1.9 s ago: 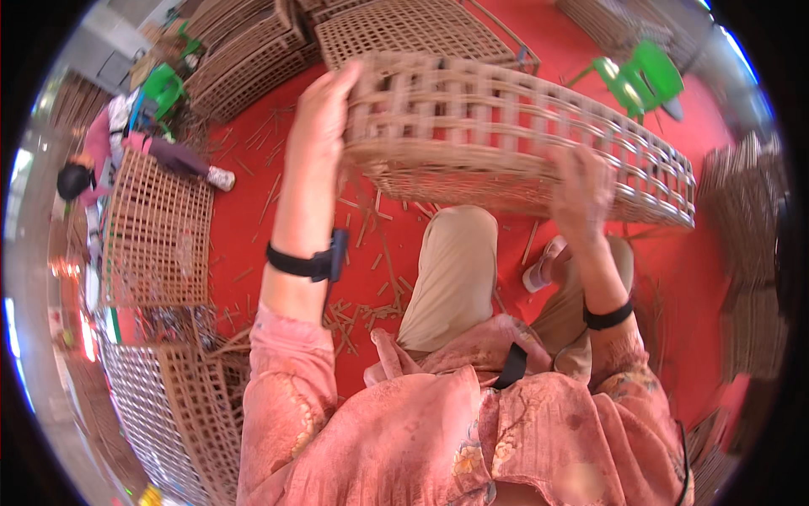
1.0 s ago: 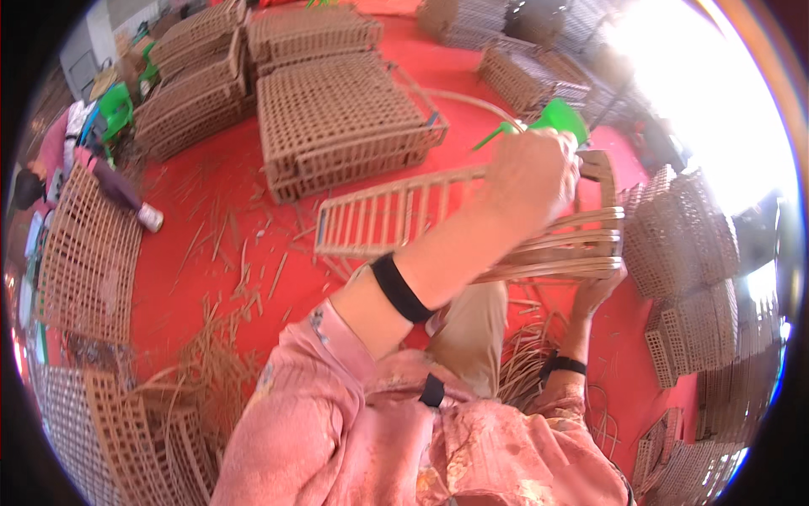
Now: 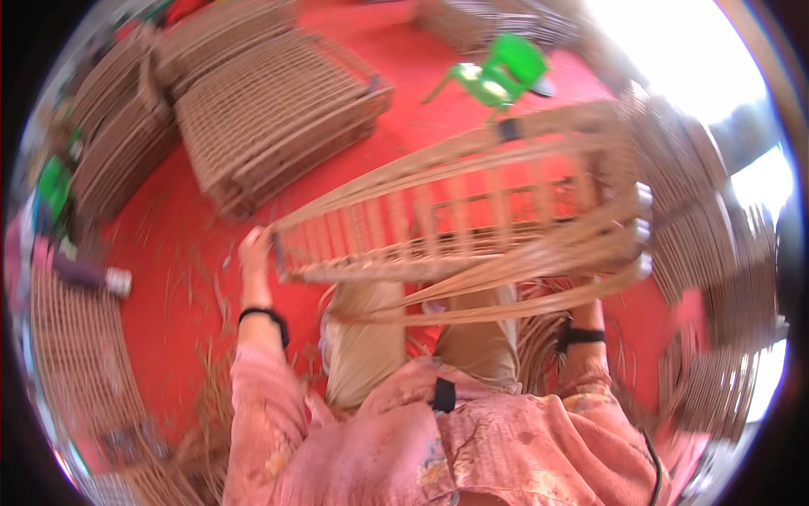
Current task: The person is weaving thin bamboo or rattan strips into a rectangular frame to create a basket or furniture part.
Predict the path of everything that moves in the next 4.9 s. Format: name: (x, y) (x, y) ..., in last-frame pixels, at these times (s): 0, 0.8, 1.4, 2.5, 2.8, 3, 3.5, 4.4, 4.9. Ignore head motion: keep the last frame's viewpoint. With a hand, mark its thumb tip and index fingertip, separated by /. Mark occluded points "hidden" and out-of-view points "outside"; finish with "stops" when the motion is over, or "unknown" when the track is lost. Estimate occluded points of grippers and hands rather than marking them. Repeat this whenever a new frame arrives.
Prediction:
woven rattan rectangular frame: (461, 202) (399, 211) (331, 237) (336, 232) (349, 229) (350, 228) (363, 226) (368, 224) (371, 221)
left hand: (270, 227)/(272, 237) (172, 224)/(175, 198) (183, 246)/(177, 211) (168, 222)/(160, 211) (213, 228)/(219, 201) (212, 223)/(216, 199) (237, 215)/(240, 187) (251, 201)/(262, 174) (289, 196)/(305, 173)
right hand: (591, 221)/(613, 212) (462, 252)/(455, 230) (345, 267)/(329, 240) (257, 212)/(249, 179) (254, 211)/(261, 197) (252, 206)/(255, 193) (299, 204)/(293, 167) (307, 193)/(297, 160) (336, 190)/(338, 170)

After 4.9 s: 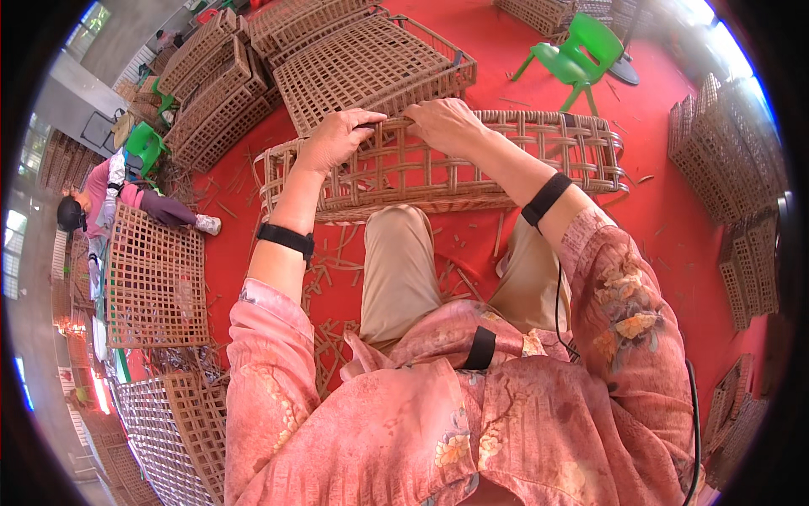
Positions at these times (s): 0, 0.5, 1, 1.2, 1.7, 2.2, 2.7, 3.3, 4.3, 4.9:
woven rattan rectangular frame: (440, 161) (442, 162) (446, 159) (445, 159) (449, 161) (455, 157) (463, 164) (452, 201) (462, 206) (466, 201)
left hand: (370, 134)/(384, 117) (407, 131)/(419, 114) (409, 128)/(422, 112) (408, 124)/(421, 111) (461, 124)/(463, 112) (462, 111)/(463, 101) (503, 130)/(505, 119) (482, 178)/(493, 161) (515, 188)/(530, 169) (540, 199)/(547, 177)
right hand: (410, 131)/(413, 118) (449, 132)/(446, 107) (429, 132)/(446, 124) (428, 122)/(440, 117) (485, 127)/(477, 108) (504, 116)/(497, 95) (518, 133)/(519, 120) (515, 194)/(519, 168) (538, 192)/(544, 175) (572, 211)/(582, 190)

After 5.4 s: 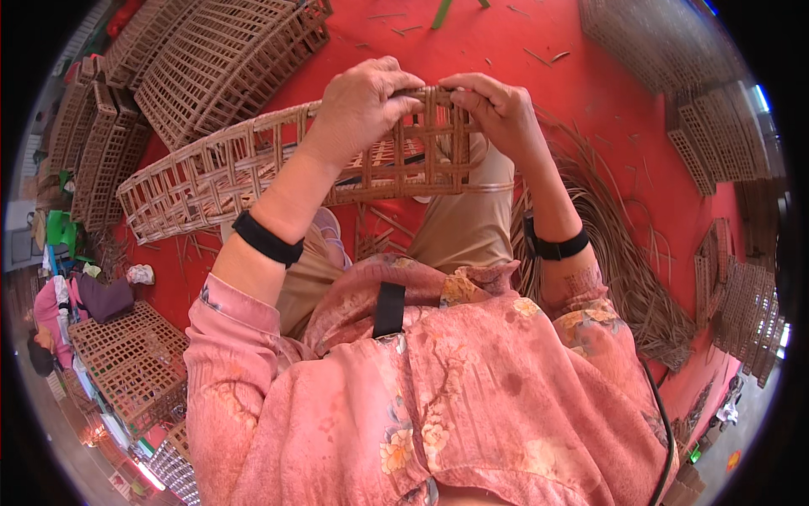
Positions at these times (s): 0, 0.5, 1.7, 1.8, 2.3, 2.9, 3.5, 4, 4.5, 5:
woven rattan rectangular frame: (316, 158) (312, 156) (268, 167) (230, 171) (239, 152) (264, 100) (430, 80) (416, 95) (298, 143) (306, 132)
bunch of thin rattan strips: hidden hidden hidden hidden hidden (221, 120) (467, 112) (461, 131) (328, 170) (338, 153)
left hand: (416, 105)/(418, 85) (413, 94)/(412, 75) (184, 169)/(180, 166) (145, 233)/(146, 240) (129, 207)/(146, 191) (329, 17)/outside (292, 99)/(261, 92) (271, 130)/(271, 131) (157, 168)/(154, 190) (149, 168)/(129, 192)
right hand: (455, 93)/(448, 82) (468, 147)/(479, 134) (439, 133)/(441, 113) (348, 141)/(346, 118) (261, 114)/(273, 83) unknown

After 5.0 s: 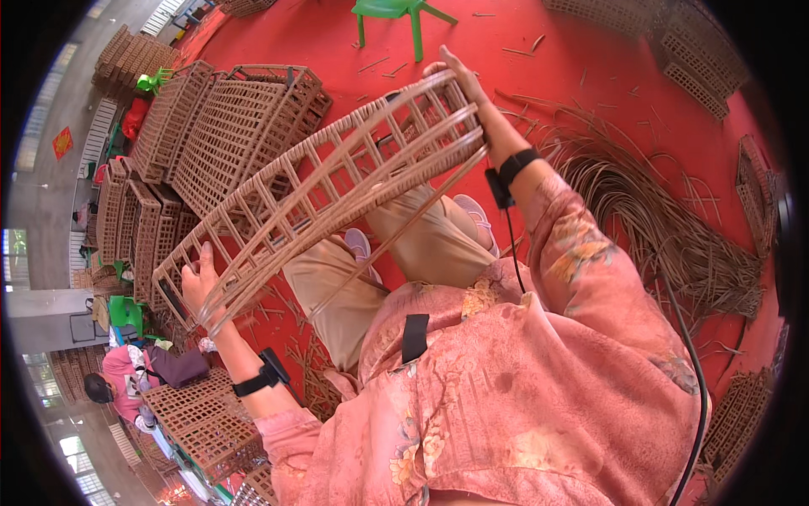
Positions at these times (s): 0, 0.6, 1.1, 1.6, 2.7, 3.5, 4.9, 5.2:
woven rattan rectangular frame: (322, 192) (326, 169) (327, 172) (319, 169) (314, 169) (312, 178) (320, 163) (320, 163)
bunch of thin rattan strips: (354, 202) (352, 176) (355, 177) (346, 172) (340, 177) (269, 211) (446, 197) (614, 170)
left hand: (201, 248)/(189, 270) (223, 229)/(212, 247) (222, 250)/(209, 249) (222, 248)/(216, 248) (224, 249)/(218, 245) (196, 218)/(198, 231) (316, 259)/(321, 262) (459, 242)/(451, 236)
right hand: (441, 52)/(423, 80) (423, 33)/(410, 60) (466, 72)/(459, 64) (414, 122)/(408, 113) (430, 135)/(373, 108) (332, 183)/(334, 171) (552, 82)/(532, 54) (474, 253)/(465, 217)

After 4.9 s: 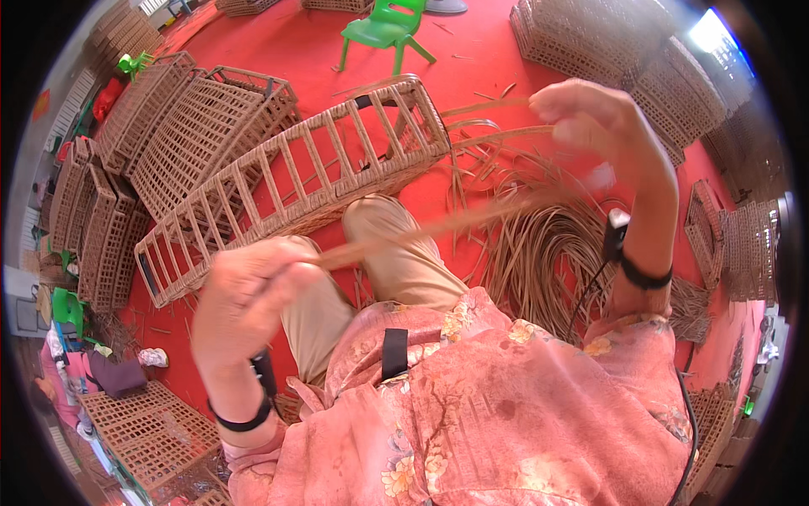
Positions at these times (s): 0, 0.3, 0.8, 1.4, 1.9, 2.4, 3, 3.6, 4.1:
bunch of thin rattan strips: (455, 221) (594, 213) (592, 230) (566, 222) (569, 225) (562, 209) (557, 190) (541, 178) (459, 151)
left hand: (316, 267)/(315, 272) (451, 267)/(442, 261) (448, 285)/(432, 284) (421, 217)/(434, 238) (446, 249)/(441, 255) (432, 201)/(432, 209) (414, 134)/(410, 127) (423, 128)/(414, 116) (409, 134)/(407, 129)
right hand: (554, 135)/(540, 107) (464, 278)/(456, 245) (471, 287)/(463, 274) (466, 275)/(467, 272) (470, 263)/(472, 263) (467, 220)/(472, 221) (470, 166)/(478, 177) (457, 152)/(459, 162) (480, 152)/(477, 155)

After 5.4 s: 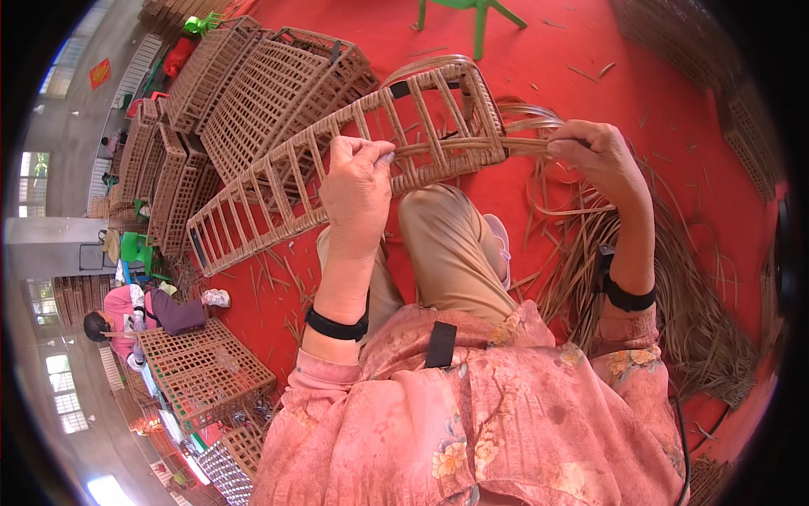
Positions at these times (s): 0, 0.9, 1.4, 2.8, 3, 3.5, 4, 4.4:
bunch of thin rattan strips: (480, 144) (446, 145) (417, 150) (382, 156) (380, 153) (363, 161) (362, 162) (348, 164)
left hand: (386, 153)/(389, 147) (340, 173)/(342, 170) (310, 180)/(304, 168) (281, 194)/(284, 181) (288, 199)/(287, 183) (271, 204)/(272, 197) (254, 205)/(252, 187) (249, 212)/(248, 202)
right hand: (554, 145)/(555, 144) (550, 138)/(551, 138) (532, 137)/(532, 132) (531, 131)/(535, 136) (534, 130)/(535, 132) (584, 128)/(584, 131) (555, 125)/(558, 132) (587, 131)/(591, 137)

